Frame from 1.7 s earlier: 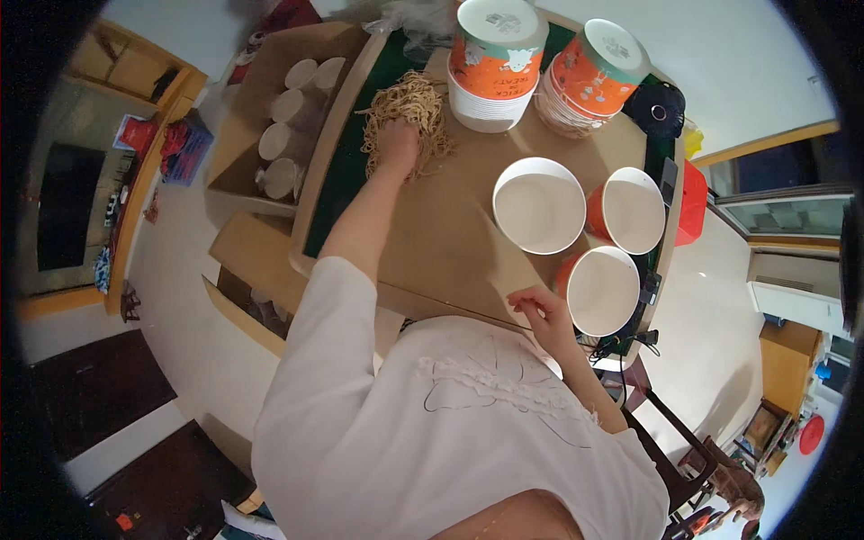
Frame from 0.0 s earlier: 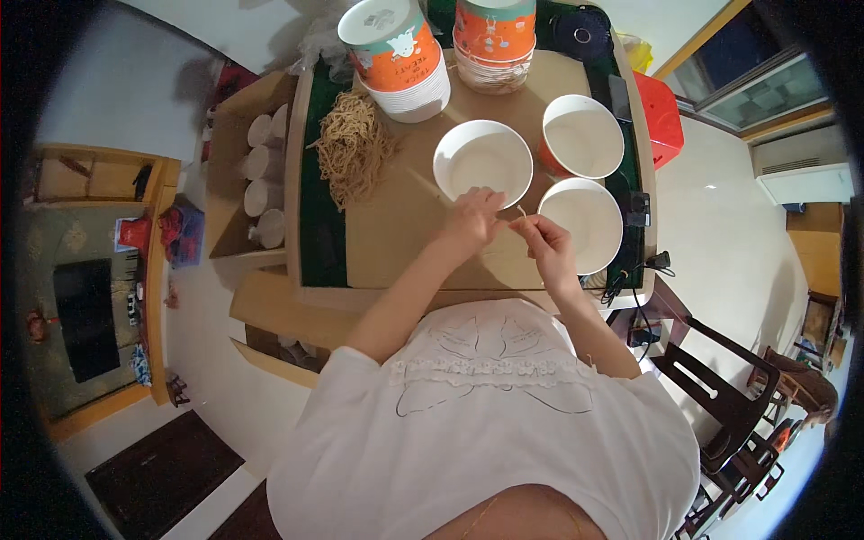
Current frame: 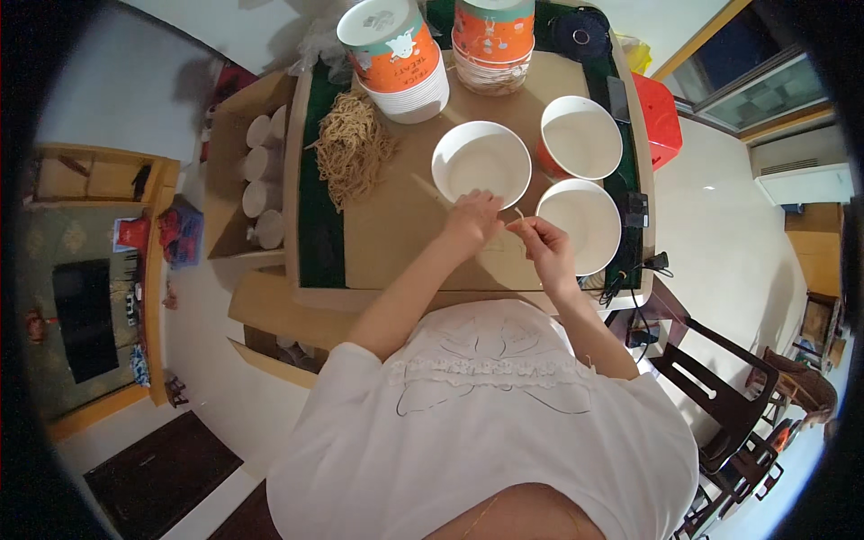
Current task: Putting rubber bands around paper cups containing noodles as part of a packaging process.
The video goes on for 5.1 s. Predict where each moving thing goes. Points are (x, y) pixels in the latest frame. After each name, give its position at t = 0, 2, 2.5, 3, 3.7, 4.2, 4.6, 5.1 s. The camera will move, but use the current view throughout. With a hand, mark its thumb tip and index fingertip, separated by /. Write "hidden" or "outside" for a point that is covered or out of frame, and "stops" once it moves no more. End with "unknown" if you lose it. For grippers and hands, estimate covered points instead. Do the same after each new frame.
orange paper bucket with white interior: (481, 166) (446, 217) (430, 214) (436, 207) (444, 224) (438, 206) stops
tan twine string: (513, 217) (461, 222) (466, 226) (485, 225) (480, 204) (486, 218) stops
left hand: (497, 219)/(498, 208) (452, 236)/(457, 223) (462, 231)/(469, 221) (475, 214)/(474, 215) (477, 213)/(478, 215) (481, 222)/(479, 218) (486, 225)/(483, 221) (478, 209)/(479, 217)
right hand: (520, 227)/(510, 231) (470, 226)/(473, 220) (473, 227)/(477, 220) (489, 224)/(493, 219) (486, 204)/(483, 199) (484, 204)/(487, 203) (486, 214)/(488, 210) (491, 217)/(490, 211)

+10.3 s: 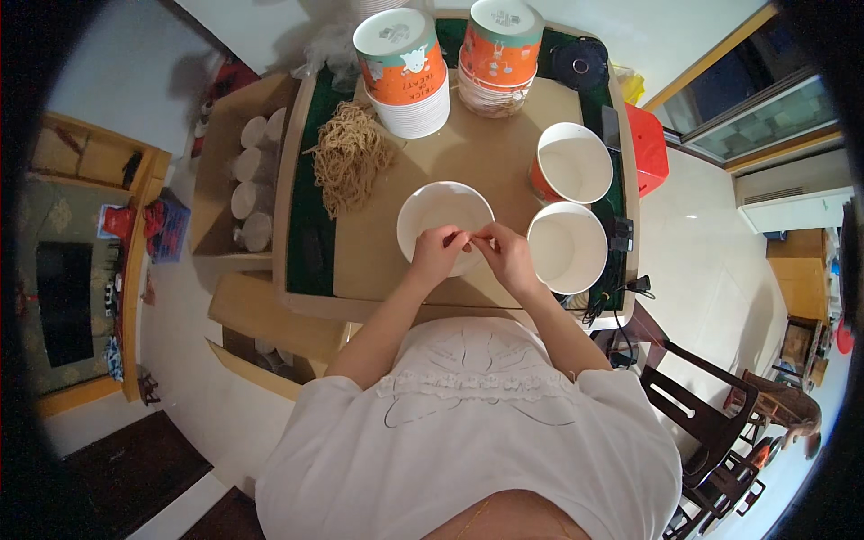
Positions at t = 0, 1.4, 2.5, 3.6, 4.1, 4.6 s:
orange paper bucket with white interior: (445, 225) (427, 243) (404, 225) (411, 234) (411, 235) (400, 215)
tan twine string: (470, 239) hidden (450, 247) (490, 241) (509, 239) (478, 208)
left hand: (463, 237)/(463, 240) (435, 280)/(430, 280) (447, 248)/(438, 245) (446, 279)/(445, 279) (472, 255)/(459, 240) (449, 229)/(445, 221)
right hand: (477, 243)/(480, 239) (462, 290)/(461, 282) (460, 228)/(450, 232) (548, 169)/(545, 161) (547, 184)/(545, 166) (477, 214)/(474, 211)

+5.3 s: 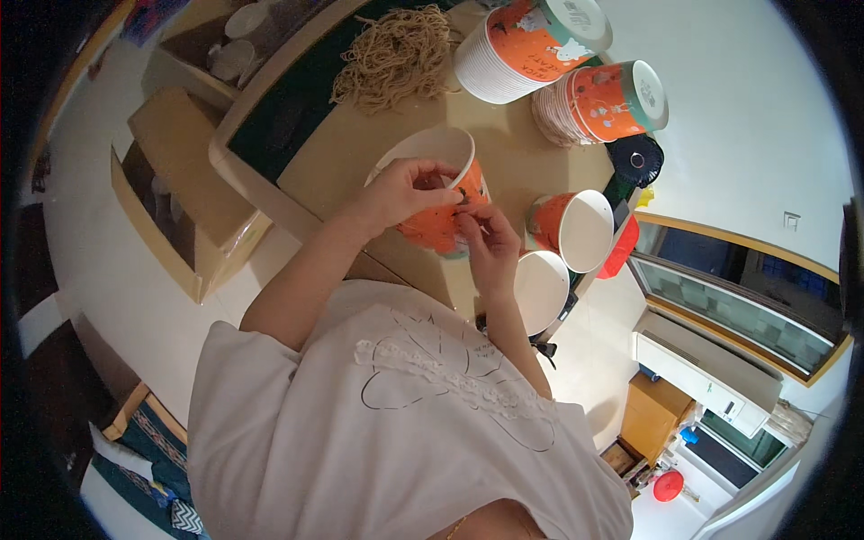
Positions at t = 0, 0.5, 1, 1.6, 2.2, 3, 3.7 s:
orange paper bucket with white interior: (432, 189) (428, 168) (429, 170) (432, 169) (432, 168) (432, 173) (437, 181)
tan twine string: (458, 209) (468, 201) (480, 200) (476, 199) (477, 200) (480, 200) (480, 211)
left hand: (446, 202)/(458, 184) (452, 210)/(459, 195) (451, 208)/(455, 193) (458, 204)/(462, 190) (456, 206)/(467, 190) (463, 211)/(471, 190) (470, 213)/(475, 208)
right hand: (465, 219)/(463, 212) (476, 213)/(474, 203) (483, 209)/(482, 197) (479, 207)/(482, 200) (481, 206)/(483, 208) (480, 207)/(485, 209) (483, 215)/(485, 214)

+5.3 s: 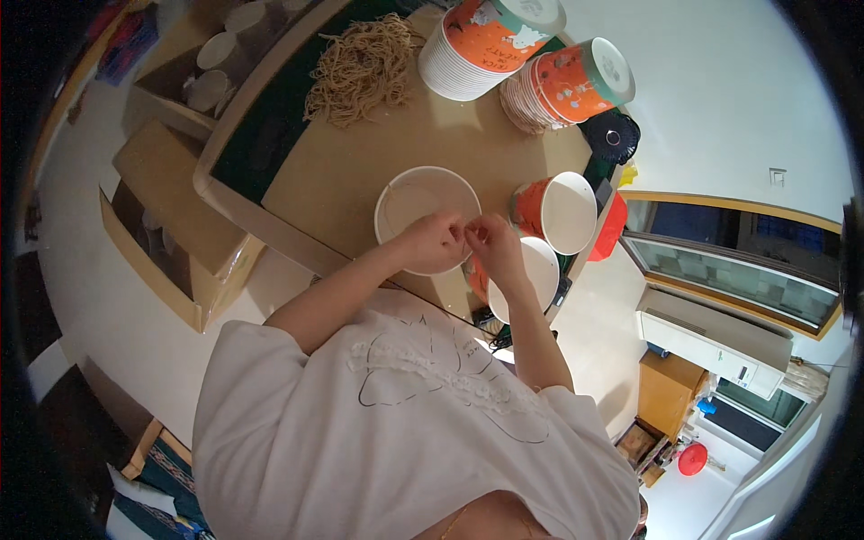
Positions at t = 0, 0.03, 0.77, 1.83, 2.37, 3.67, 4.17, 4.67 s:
left hand: (464, 248)/(460, 237) (462, 252)/(461, 240) (452, 236)/(444, 233) (456, 223)/(453, 233) (452, 224)/(454, 225) (451, 223)/(454, 225) (451, 229)/(453, 231) (449, 221)/(448, 224)

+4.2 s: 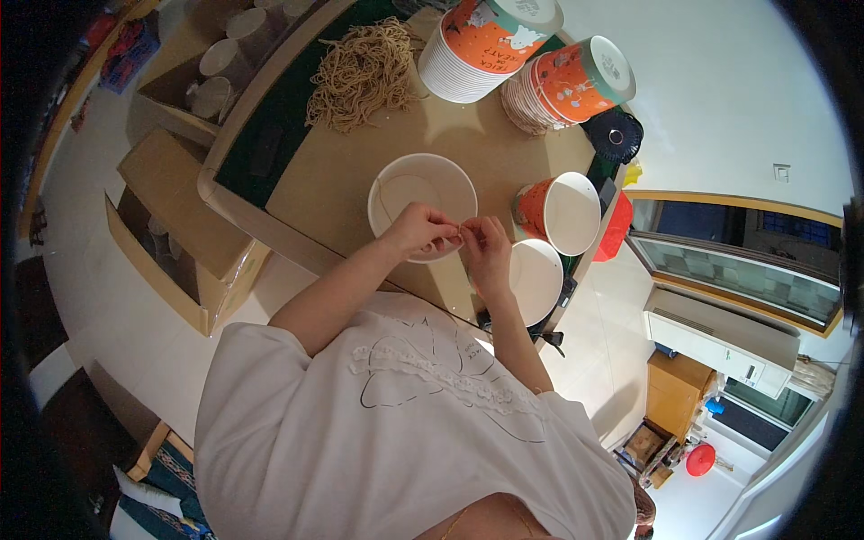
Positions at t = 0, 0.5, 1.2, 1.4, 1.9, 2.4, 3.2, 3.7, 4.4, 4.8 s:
orange paper bucket with white interior: (423, 207) (423, 207) (423, 207) (423, 207) (423, 207) (420, 207) (423, 257) (402, 268) (409, 259) (665, 82)
tan twine string: (458, 227) (455, 228) (454, 229) (444, 226) (449, 228) (465, 229) (482, 246) (392, 207) (539, 126) (633, 87)
left hand: (454, 231)/(456, 233) (452, 223)/(451, 226) (449, 232)/(448, 231) (445, 229)/(441, 228) (445, 219)/(441, 222) (449, 228)/(443, 226) (401, 217)/(404, 195) (371, 194)/(369, 216) (381, 210)/(391, 219) (618, 34)/(631, 37)
right hand: (465, 230)/(467, 229) (461, 234)/(465, 231) (461, 237)/(464, 234) (461, 238)/(465, 235) (458, 237)/(460, 235) (468, 232)/(471, 228) (482, 232)/(487, 216) (462, 229)/(450, 238) (473, 235)/(459, 231) (653, 145)/(670, 117)

